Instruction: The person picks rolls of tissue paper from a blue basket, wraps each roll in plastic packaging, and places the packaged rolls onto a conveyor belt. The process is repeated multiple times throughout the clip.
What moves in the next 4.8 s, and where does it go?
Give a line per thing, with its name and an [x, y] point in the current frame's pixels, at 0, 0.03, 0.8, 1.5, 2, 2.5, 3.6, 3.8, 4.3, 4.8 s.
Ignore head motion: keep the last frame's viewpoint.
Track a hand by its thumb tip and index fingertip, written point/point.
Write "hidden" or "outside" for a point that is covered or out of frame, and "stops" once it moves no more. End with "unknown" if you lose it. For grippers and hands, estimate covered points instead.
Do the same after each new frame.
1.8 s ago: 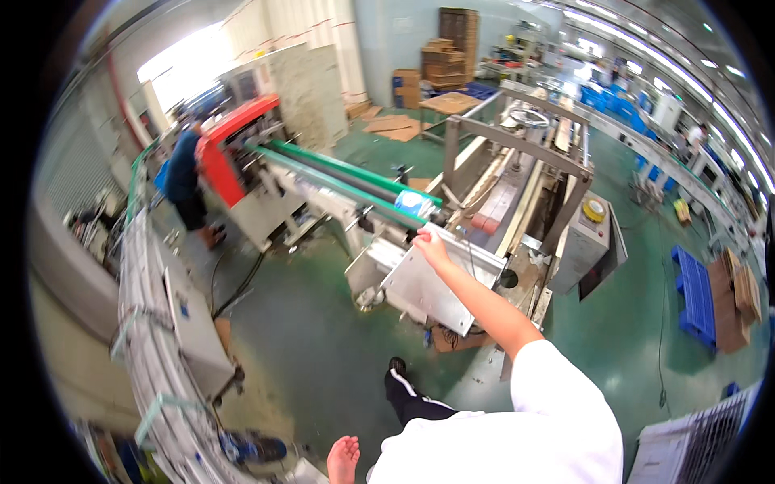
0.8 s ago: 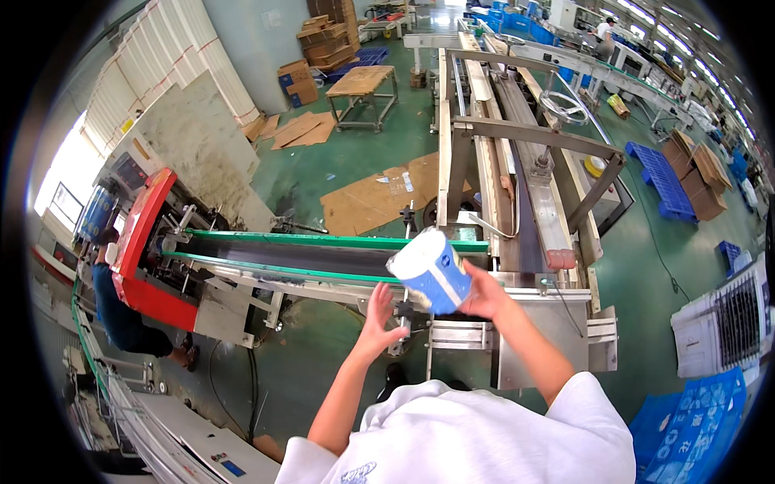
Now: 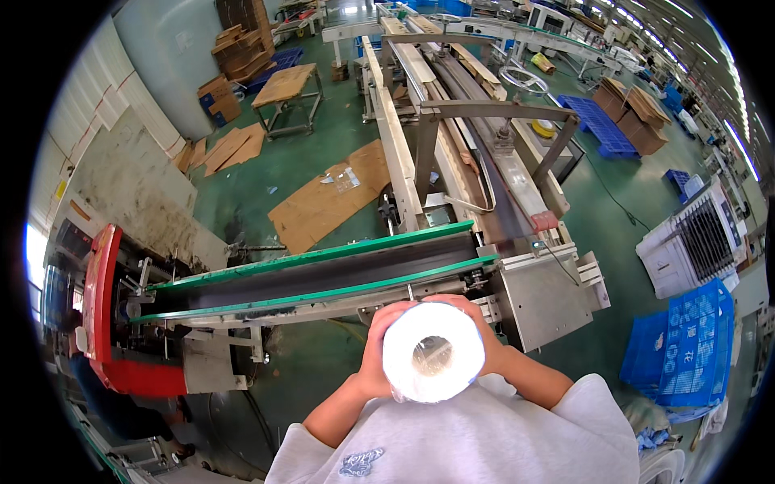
blue-wrapped tissue roll: [432, 351] [435, 351] [419, 316] [385, 251] [352, 269] [525, 232] hidden hidden hidden hidden
left hand: [430, 377]/[403, 307] [432, 378]/[404, 308] [416, 348]/[368, 280] [337, 316]/[332, 307] [341, 353]/[340, 345] [405, 329]/[409, 324] [569, 375]/[568, 374] [610, 380]/[607, 380] [648, 337]/[646, 339] [677, 306]/[675, 308]
right hand: [436, 373]/[443, 300] [438, 373]/[443, 300] [445, 357]/[442, 267] [391, 259]/[405, 225] [375, 262]/[384, 259] [498, 342]/[497, 333] [577, 394]/[580, 385] [611, 401]/[614, 395] [656, 357]/[656, 352] [700, 342]/[699, 340]

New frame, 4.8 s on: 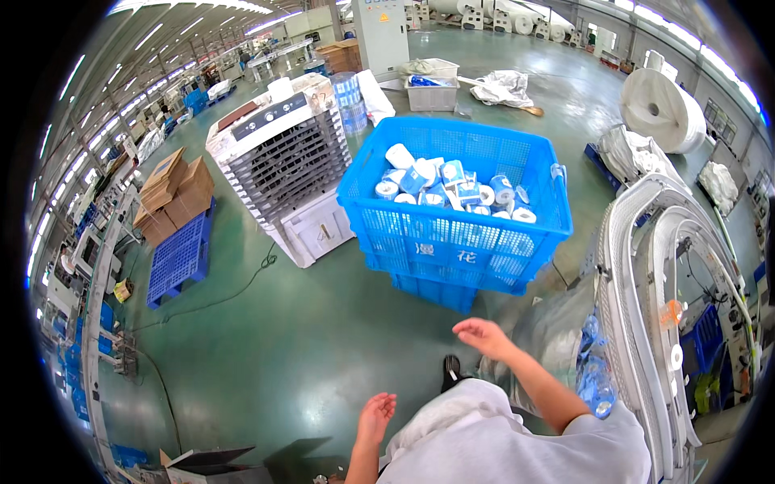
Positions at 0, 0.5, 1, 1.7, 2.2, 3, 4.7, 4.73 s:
tissue roll with blue wrapper: hidden [431, 203] [427, 196] [428, 165] [439, 215] [437, 166] hidden hidden
torn blue plastic wrapper: hidden hidden hidden [428, 156] [433, 196] [438, 195] [417, 224] [420, 219]
left hand: [381, 400]/[384, 394] [351, 311]/[354, 311] [381, 214]/[380, 213] [417, 179]/[410, 163] [426, 208]/[434, 197] [432, 164]/[444, 164] [404, 207]/[404, 209] [409, 203]/[407, 204]
right hand: [462, 334]/[457, 329] [443, 195]/[447, 199] [440, 182]/[433, 192] [419, 175]/[425, 170] [486, 140]/[484, 143] [509, 181]/[507, 185] [475, 190]/[477, 195] [480, 186]/[478, 192]

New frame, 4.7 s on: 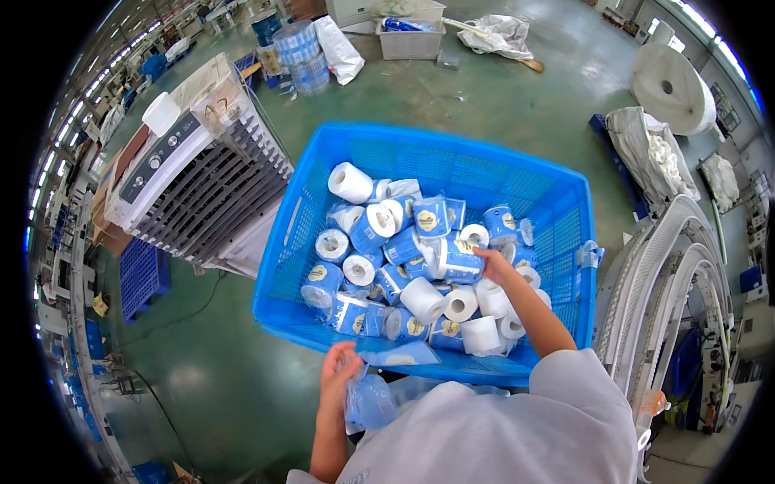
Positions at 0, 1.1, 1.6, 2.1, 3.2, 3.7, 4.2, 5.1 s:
torn blue plastic wrapper: [374, 390] [426, 361] [417, 347] [438, 371] [382, 450] [383, 477] outside outside
blue-wrapped tissue roll: [460, 259] [452, 299] [452, 291] [463, 310] [334, 440] outside outside outside
blue-wrapped tissue roll: [500, 224] [500, 224] [500, 224] [500, 224] [500, 224] [500, 221] [346, 426] outside
left hand: [357, 360]/[355, 350] [397, 288]/[416, 279] [411, 286]/[424, 274] [431, 319]/[431, 305] [335, 414]/[346, 399] [377, 456]/[386, 440] outside/[308, 459] outside
right hand: [473, 248]/[469, 248] [497, 349]/[514, 268] [495, 346]/[507, 271] [487, 365]/[498, 291] [492, 239]/[491, 238] [512, 230]/[508, 228] [373, 395]/[339, 366] outside

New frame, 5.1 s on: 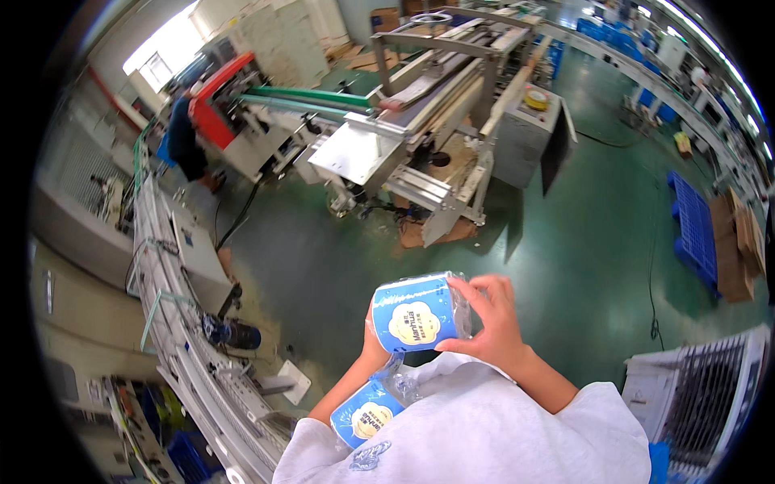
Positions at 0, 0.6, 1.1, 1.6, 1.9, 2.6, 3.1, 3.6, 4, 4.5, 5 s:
torn blue plastic wrapper: [390, 368] [323, 258] [276, 241] [223, 215] [216, 184] [241, 132] [250, 121] [261, 124] [235, 126] [260, 121] [254, 127]
blue-wrapped tissue roll: [368, 415] [314, 303] [266, 276] [207, 247] [200, 205] [222, 144] [228, 131] [235, 122] [259, 112] [286, 96] [312, 104]
blue-wrapped tissue roll: [418, 315] [308, 141] [247, 149] [213, 145] [203, 123] [282, 72] [299, 83] [306, 59] hidden hidden hidden
left hand: [407, 317]/[399, 295] [310, 204]/[319, 196] [270, 203]/[284, 203] [221, 190]/[230, 191] [221, 161]/[231, 162] [255, 115]/[258, 120] [265, 109]/[272, 111] [276, 107]/[281, 109] [249, 102]/[264, 110] [268, 95]/[276, 98] [265, 110]/[270, 111]
right hand: [442, 346]/[461, 278] [354, 197]/[357, 167] [290, 186]/[293, 154] [256, 152]/[260, 167] [239, 154]/[249, 146] [304, 93]/[310, 96] [320, 100]/[335, 100] [241, 119]/[247, 121] [262, 111]/[266, 113] [289, 93]/[293, 96] [321, 97]/[321, 109]

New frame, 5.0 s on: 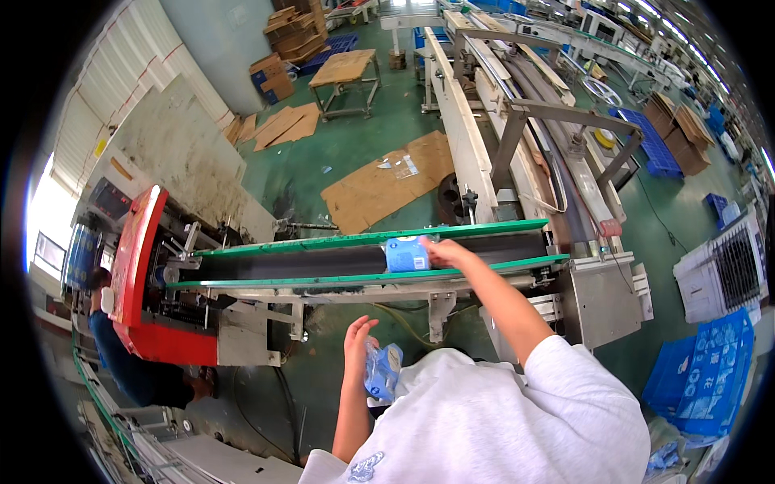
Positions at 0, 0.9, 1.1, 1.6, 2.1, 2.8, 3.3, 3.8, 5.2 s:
torn blue plastic wrapper: [383, 370] [553, 383] [595, 395] [641, 419] [643, 472] hidden hidden hidden hidden
left hand: [367, 325]/[368, 317] [582, 352]/[586, 356] [620, 372]/[622, 371] [661, 404]/[655, 403] [685, 373]/[680, 377] [704, 352]/[701, 354] [729, 350]/[726, 353] [743, 338]/[741, 341] [746, 368]/[742, 373]
right hand: [426, 237]/[433, 256] [569, 386]/[555, 377] [611, 389]/[593, 378] [648, 413]/[641, 406] [657, 472]/[651, 471] [633, 443]/[630, 445] [734, 397]/[730, 397] [716, 386]/[714, 393] unknown

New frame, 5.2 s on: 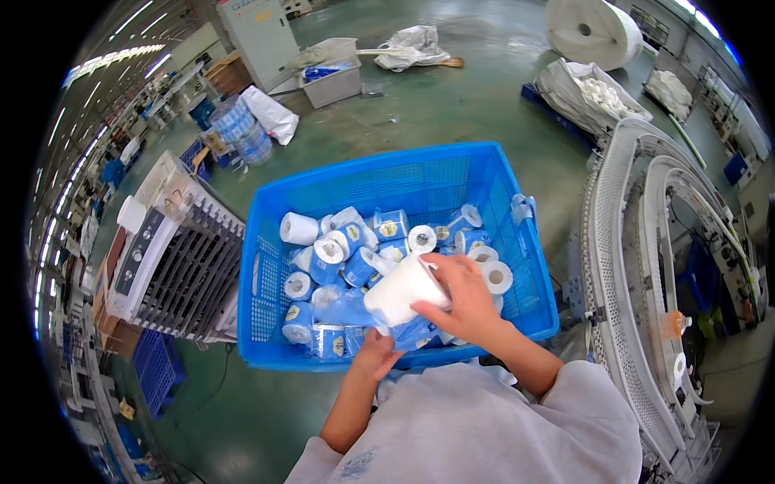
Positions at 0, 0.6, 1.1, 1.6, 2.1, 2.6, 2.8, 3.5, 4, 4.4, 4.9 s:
tissue roll with blue wrapper: [406, 292] [628, 305] [630, 337] [626, 393] [626, 393] [626, 393] hidden hidden hidden hidden hidden
torn blue plastic wrapper: [394, 329] [348, 334] [304, 315] [321, 339] [349, 343] [370, 375] [390, 375] [393, 372] [380, 358] [363, 371] [367, 378]
blue-wrapped tissue roll: [328, 341] [328, 341] [328, 341] [332, 338] [395, 332] [417, 356] [435, 339] [441, 337] [424, 340] [415, 374] [415, 378]
left hand: [392, 332]/[398, 307] [322, 320]/[329, 312] [298, 305]/[296, 293] [332, 330]/[325, 321] [362, 313]/[373, 314] [378, 330]/[386, 336] [391, 336]/[401, 332] [402, 341]/[410, 330] [382, 329]/[395, 324] [391, 368]/[400, 349] [394, 376]/[405, 350]
right hand: [424, 307]/[431, 266] [623, 312]/[620, 297] [603, 281]/[604, 266] [556, 304]/[556, 292] [404, 280]/[386, 297] [418, 306]/[402, 319] [431, 318]/[413, 318] [431, 335]/[419, 313] [432, 293]/[411, 306] [402, 331]/[409, 316] [430, 322]/[454, 335]

